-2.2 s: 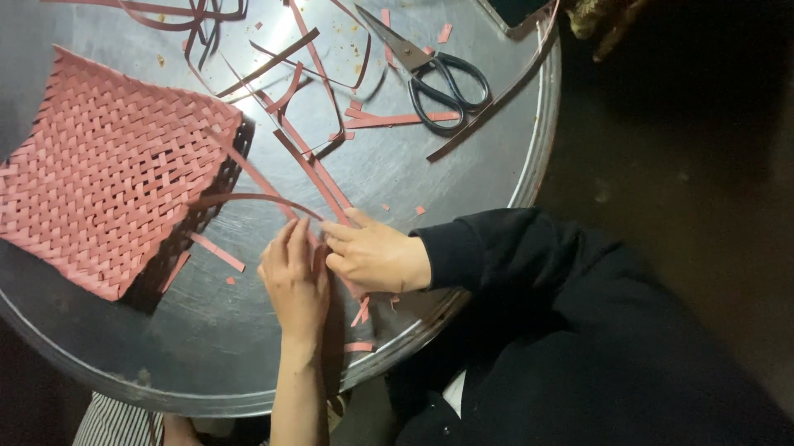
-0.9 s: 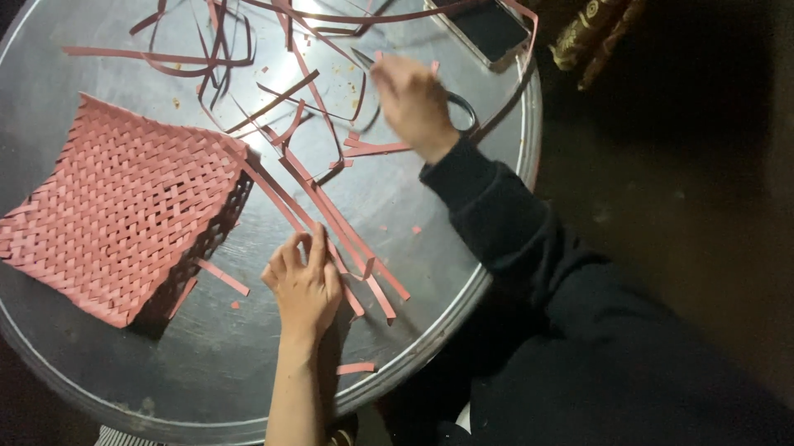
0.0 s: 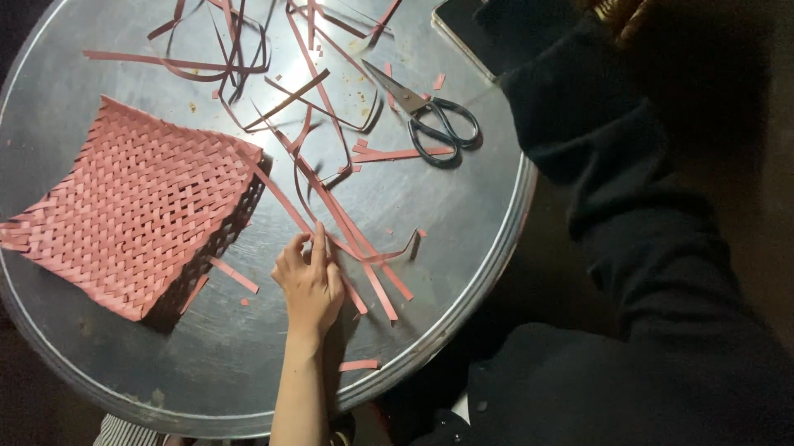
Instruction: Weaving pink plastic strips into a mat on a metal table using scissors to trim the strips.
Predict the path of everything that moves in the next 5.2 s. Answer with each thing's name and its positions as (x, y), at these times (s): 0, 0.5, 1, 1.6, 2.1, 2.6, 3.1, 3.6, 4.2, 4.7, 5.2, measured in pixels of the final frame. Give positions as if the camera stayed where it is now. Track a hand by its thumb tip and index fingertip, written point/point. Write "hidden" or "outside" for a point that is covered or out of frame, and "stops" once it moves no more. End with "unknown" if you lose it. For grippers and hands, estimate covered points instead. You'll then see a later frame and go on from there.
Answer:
black-handled scissors: (424, 114) (424, 114) (412, 112) (398, 110) (419, 109) (430, 133) (298, 181) (349, 108) (369, 100) (358, 102) (358, 102)
long pink plastic strip: hidden hidden (163, 101) (122, 171) (156, 173) (124, 185) (185, 266) (165, 230) (168, 189) (234, 207) (239, 165)
left hand: (330, 265)/(323, 225) (311, 250)/(302, 227) (207, 182)/(177, 138) (196, 164)/(207, 144) (208, 171)/(219, 169) (204, 172)/(215, 175) (234, 179)/(243, 185) (159, 162)/(176, 163) (166, 179)/(183, 169) (165, 193)/(184, 185) (193, 224)/(203, 207)

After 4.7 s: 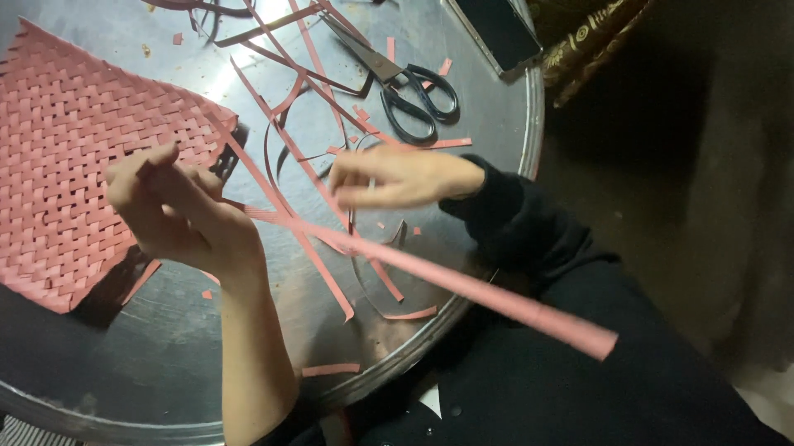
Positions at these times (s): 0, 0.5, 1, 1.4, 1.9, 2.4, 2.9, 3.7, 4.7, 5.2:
long pink plastic strip: (354, 243) (345, 171) (317, 132) (326, 178) (254, 174) (269, 160) (269, 164) (413, 143) (332, 213) (337, 221)
bunch of pink plastic strips: (325, 221) (325, 221) (325, 221) (314, 230) (303, 230) (298, 231) (298, 226) (308, 230) (314, 229) (316, 230)
left hand: (148, 172)/(174, 163) (189, 218)/(201, 196) (298, 213)/(199, 173) (332, 243)/(303, 220) (332, 261)/(311, 236) (321, 236)/(309, 228) (305, 225)/(299, 224) (316, 233)/(319, 231) (329, 243)/(303, 220) (334, 243)/(310, 221)
right hand: (340, 210)/(340, 206) (350, 177)/(302, 211) (365, 159)/(326, 155) (359, 187)/(356, 182) (298, 147)/(290, 142) (308, 183)/(312, 166) (302, 201)/(303, 198) (419, 40)/(380, 56) (328, 225)/(322, 223) (344, 219)/(341, 219)

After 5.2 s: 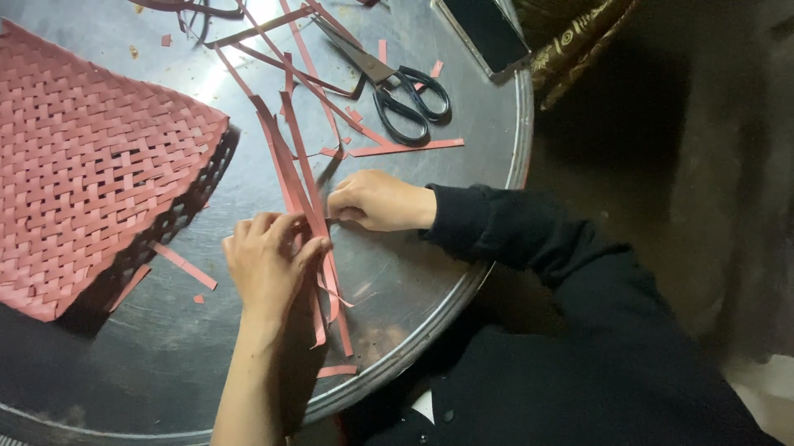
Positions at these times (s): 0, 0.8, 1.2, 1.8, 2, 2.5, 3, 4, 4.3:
long pink plastic strip: (333, 221) (327, 227) (332, 231) (328, 230) (328, 230) (327, 235) (352, 213) (348, 215) (344, 216)
short pink plastic strip: (407, 147) (407, 147) (407, 147) (407, 147) (407, 147) (407, 147) (404, 141) (316, 115) (236, 113)
left hand: (329, 243)/(305, 221) (323, 254)/(308, 227) (323, 257)/(304, 226) (320, 254)/(300, 217) (320, 256)/(305, 217) (320, 252)/(307, 226) (316, 249)/(314, 235) (314, 254)/(315, 233) (297, 255)/(315, 232)
right hand: (339, 218)/(336, 219) (327, 241)/(326, 221) (329, 245)/(321, 225) (321, 255)/(314, 223) (318, 263)/(311, 224) (314, 265)/(311, 225) (345, 140)/(327, 140) (338, 121)/(315, 112) (263, 122)/(250, 118)

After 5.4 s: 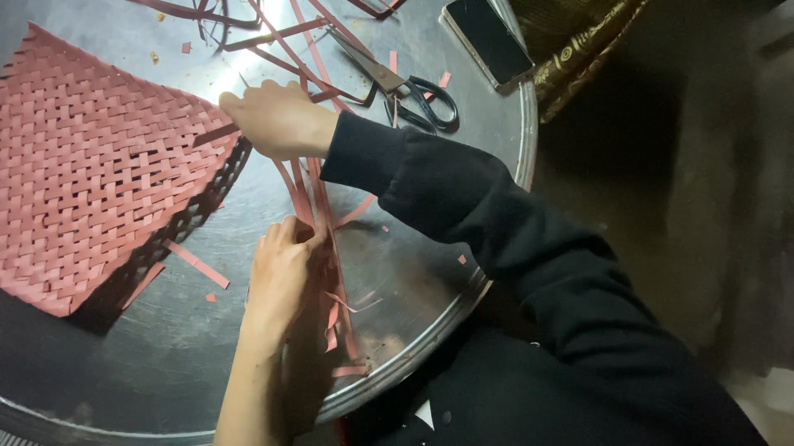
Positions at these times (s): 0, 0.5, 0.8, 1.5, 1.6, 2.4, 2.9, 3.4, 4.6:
long pink plastic strip: (350, 216) (352, 218) (352, 220) (355, 215) (355, 216) (359, 214) (416, 186) (443, 195) (409, 193)
short pink plastic strip: (254, 121) (288, 159) (297, 193) (301, 136) (304, 127) (314, 161) (311, 220) (319, 201) (324, 198)
left hand: (306, 248)/(326, 238) (308, 250)/(325, 235) (316, 253)/(326, 238) (310, 257)/(323, 235) (307, 257)/(323, 235) (318, 253)/(324, 235) (326, 256)/(326, 234) (329, 257)/(294, 222) (326, 266)/(307, 215)
right hand: (266, 136)/(241, 121) (286, 153)/(275, 161) (293, 191)/(290, 186) (316, 122)/(296, 142) (314, 117)/(296, 135) (319, 151)/(301, 149) (325, 220)/(294, 186) (345, 229)/(302, 179) (338, 253)/(324, 224)

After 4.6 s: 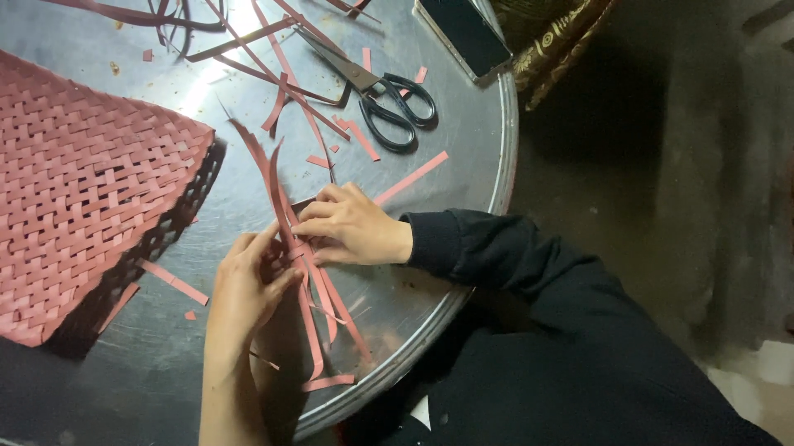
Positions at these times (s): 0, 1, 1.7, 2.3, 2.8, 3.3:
left hand: (302, 276)/(279, 225) (303, 274)/(277, 241) (308, 277)/(281, 240) (299, 255)/(292, 247) (313, 273)/(290, 242) (313, 272)/(271, 241)
right hand: (314, 262)/(298, 233) (318, 276)/(296, 233) (311, 287)/(297, 229) (303, 256)/(298, 233) (317, 252)/(298, 218) (303, 247)/(300, 239)

